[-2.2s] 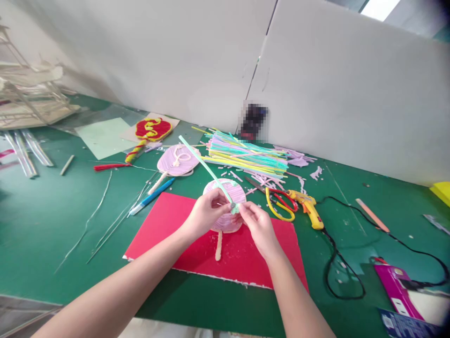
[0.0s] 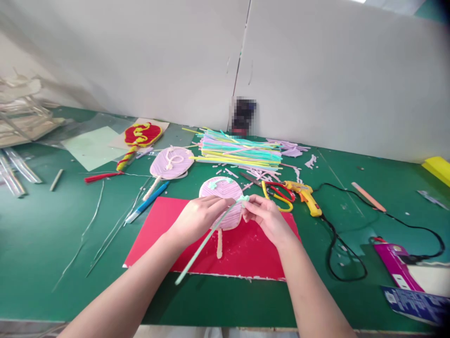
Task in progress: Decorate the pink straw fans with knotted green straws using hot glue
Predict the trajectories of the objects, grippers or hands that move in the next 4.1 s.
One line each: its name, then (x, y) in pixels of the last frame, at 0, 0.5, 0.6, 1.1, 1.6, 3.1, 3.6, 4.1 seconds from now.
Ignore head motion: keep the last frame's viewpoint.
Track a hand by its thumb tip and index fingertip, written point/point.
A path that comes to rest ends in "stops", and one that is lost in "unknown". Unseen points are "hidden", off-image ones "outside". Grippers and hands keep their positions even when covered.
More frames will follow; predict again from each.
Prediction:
light green straw with knotted end: (209, 236) (231, 264) (254, 263) (277, 235) (266, 183) (254, 171) (264, 181) (266, 184)
left hand: (225, 212)/(233, 205) (227, 217)/(232, 217) (228, 216)/(230, 218) (233, 214)/(228, 215) (232, 207)/(224, 213) (229, 207)/(226, 211) (234, 208)/(228, 208) (234, 209)/(229, 210)
right hand: (245, 204)/(245, 205) (240, 209)/(240, 212) (238, 211)/(239, 213) (234, 214)/(235, 214) (233, 209)/(233, 210) (233, 208)/(232, 209) (232, 210)/(232, 210) (233, 212)/(231, 210)

